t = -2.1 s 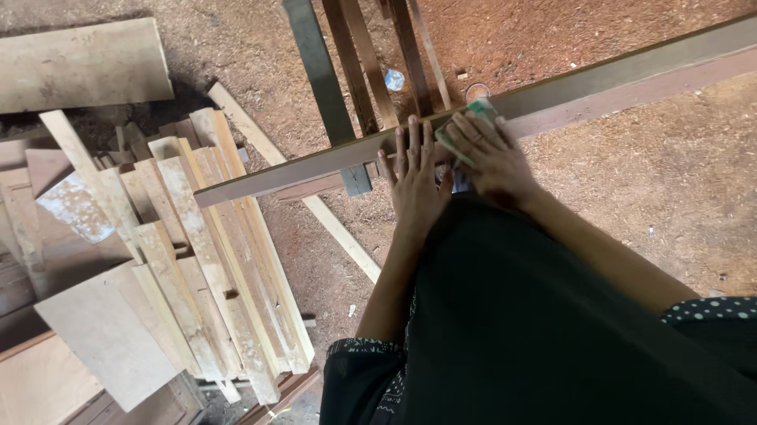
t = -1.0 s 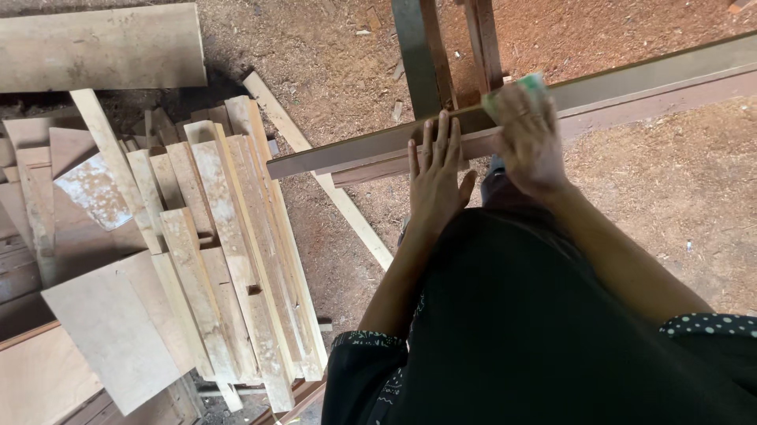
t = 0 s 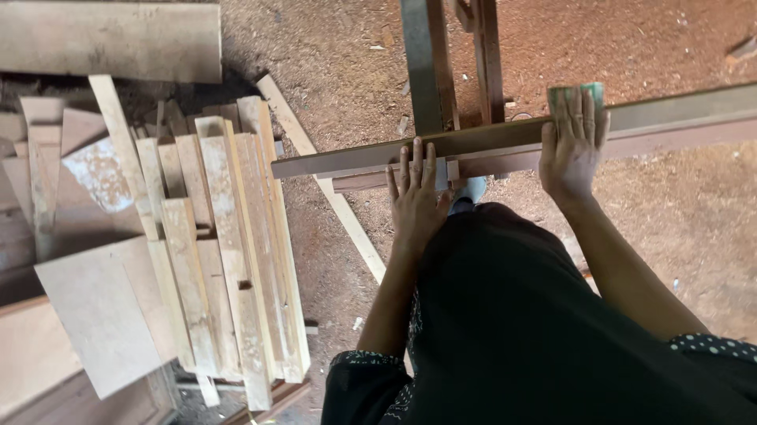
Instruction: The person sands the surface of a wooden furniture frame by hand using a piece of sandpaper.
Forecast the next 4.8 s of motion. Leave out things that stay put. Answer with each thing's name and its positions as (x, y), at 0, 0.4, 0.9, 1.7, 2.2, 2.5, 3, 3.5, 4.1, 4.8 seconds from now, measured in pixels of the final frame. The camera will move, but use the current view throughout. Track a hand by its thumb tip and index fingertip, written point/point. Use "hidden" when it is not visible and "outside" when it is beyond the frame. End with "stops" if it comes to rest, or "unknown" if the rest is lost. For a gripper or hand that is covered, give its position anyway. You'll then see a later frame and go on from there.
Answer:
green and white sandpaper: (576, 103) (532, 110) (516, 112) (354, 140) (338, 139) (332, 146) (401, 143) (392, 144) (489, 133) (570, 113)
left hand: (450, 189)/(428, 145) (455, 187)/(431, 144) (413, 193)/(387, 148) (331, 199)/(312, 158) (303, 188)/(288, 159) (306, 201)/(296, 158) (316, 196)/(298, 152) (342, 198)/(320, 156) (390, 201)/(367, 155) (481, 192)/(454, 144)
right hand: (542, 124)/(547, 91) (512, 133)/(505, 103) (488, 135)/(491, 107) (349, 163)/(339, 136) (328, 163)/(320, 135) (331, 173)/(320, 148) (377, 168)/(380, 138) (375, 176)/(377, 148) (461, 152)/(471, 129) (548, 139)/(558, 110)

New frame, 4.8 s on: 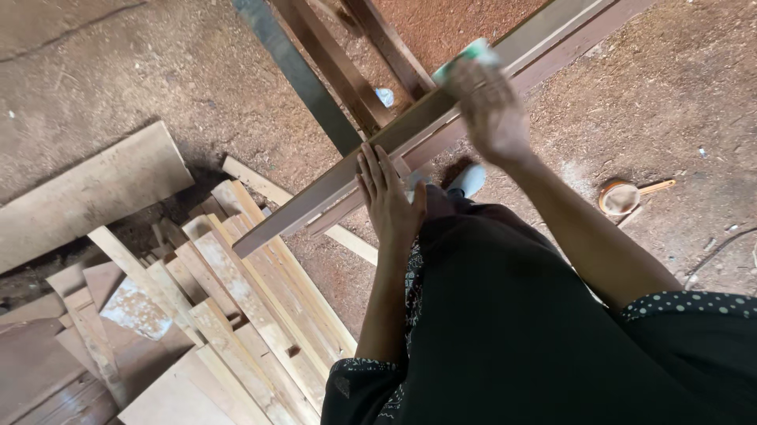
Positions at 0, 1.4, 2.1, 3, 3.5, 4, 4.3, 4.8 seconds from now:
green and white sandpaper: (466, 64) outside outside outside outside outside outside outside
left hand: (423, 177)/(375, 148) (481, 108)/(440, 74) (558, 84)/(521, 39) (627, 60)/outside outside outside outside outside
right hand: (459, 98)/(455, 66) outside outside outside outside outside outside outside

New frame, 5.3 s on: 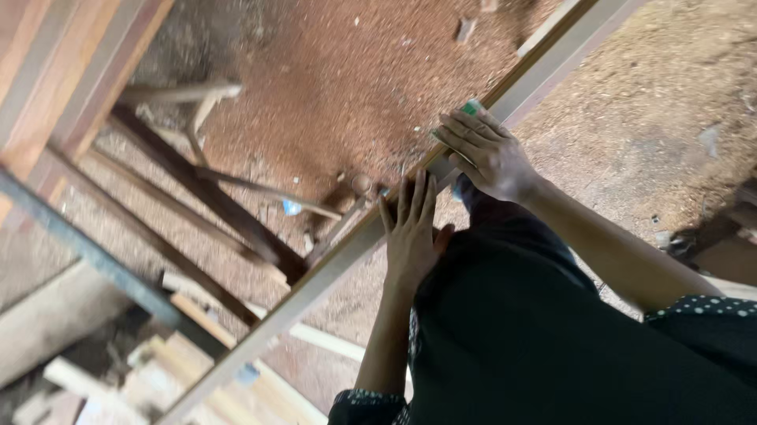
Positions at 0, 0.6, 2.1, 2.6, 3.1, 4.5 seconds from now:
green and white sandpaper: (462, 123) (433, 170) (506, 79) (563, 31) outside outside
left hand: (452, 225)/(429, 177) (406, 251)/(365, 227) (507, 150)/(461, 118) (527, 153)/(487, 105) (581, 112)/(542, 61) (711, 16)/outside
right hand: (463, 145)/(452, 133) (444, 205)/(421, 185) (499, 112)/(494, 101) (563, 62)/(537, 50) outside outside

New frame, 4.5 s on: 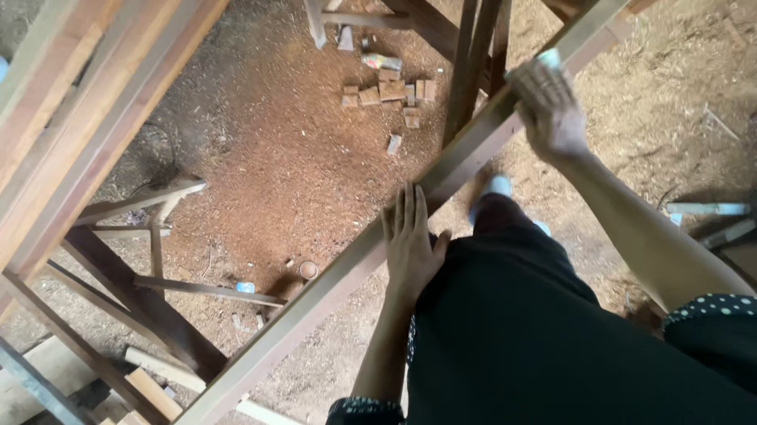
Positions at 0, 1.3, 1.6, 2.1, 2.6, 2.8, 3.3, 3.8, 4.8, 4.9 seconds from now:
green and white sandpaper: (537, 67) outside outside outside outside outside outside outside outside outside
left hand: (451, 231)/(414, 186) (548, 123)/(514, 78) (590, 87)/(553, 39) (641, 36)/outside (645, 20)/outside (651, 5)/outside outside outside outside outside
right hand: (510, 99)/(500, 76) outside outside outside outside outside outside outside outside outside

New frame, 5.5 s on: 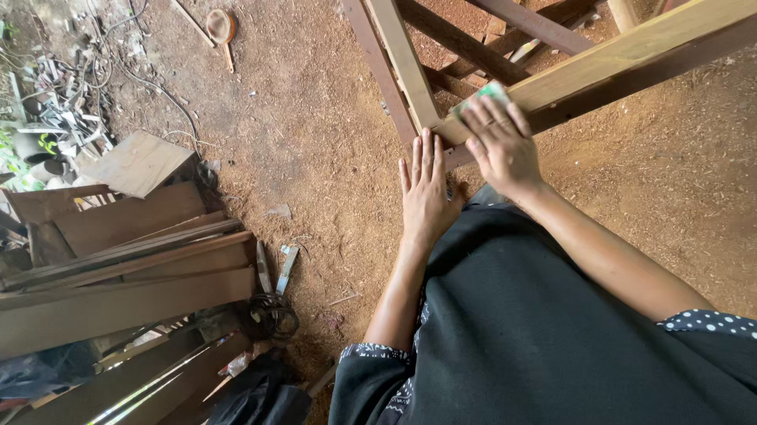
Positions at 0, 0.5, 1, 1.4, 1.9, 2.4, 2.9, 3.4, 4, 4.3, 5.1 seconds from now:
green and white sandpaper: (483, 105) (468, 117) (477, 109) (507, 98) (552, 69) (554, 73) (559, 65) (648, 27) outside (636, 29) (629, 29)
left hand: (463, 184)/(432, 138) (461, 187)/(436, 134) (461, 176)/(438, 127) (488, 164)/(454, 116) (547, 150)/(517, 97) (531, 161)/(517, 92) (532, 155)/(518, 90) (609, 118)/(582, 54) (620, 112)/(589, 52) (585, 128)/(548, 72) (551, 130)/(508, 82)
right hand: (469, 140)/(465, 110) (460, 151)/(453, 122) (466, 145)/(462, 114) (500, 137)/(494, 104) (539, 110)/(536, 77) (535, 111)/(530, 78) (530, 100)/(524, 68) (614, 68)/(607, 34) (674, 31)/outside (608, 78)/(598, 39) (586, 63)/(586, 32)

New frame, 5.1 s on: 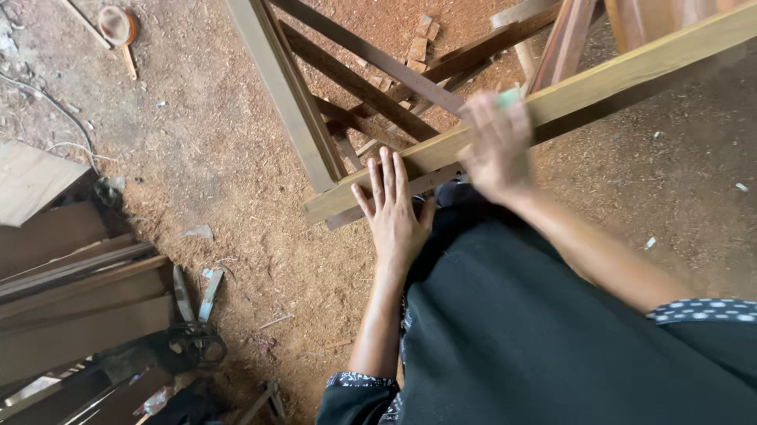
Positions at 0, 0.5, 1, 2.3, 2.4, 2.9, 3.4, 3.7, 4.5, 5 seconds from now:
green and white sandpaper: (498, 107) (478, 124) (511, 114) (680, 49) (651, 63) (750, 17) outside outside outside outside
left hand: (435, 196)/(392, 152) (432, 199)/(395, 150) (470, 188)/(444, 134) (602, 141)/(602, 74) (589, 150)/(591, 81) (639, 125)/(648, 53) (713, 86)/(717, 14) (740, 81)/(750, 4) outside outside
right hand: (464, 134)/(465, 103) (453, 154)/(456, 117) (478, 148)/(474, 113) (634, 80)/(642, 49) (616, 95)/(620, 63) (699, 45)/(707, 10) (745, 36)/outside outside outside outside

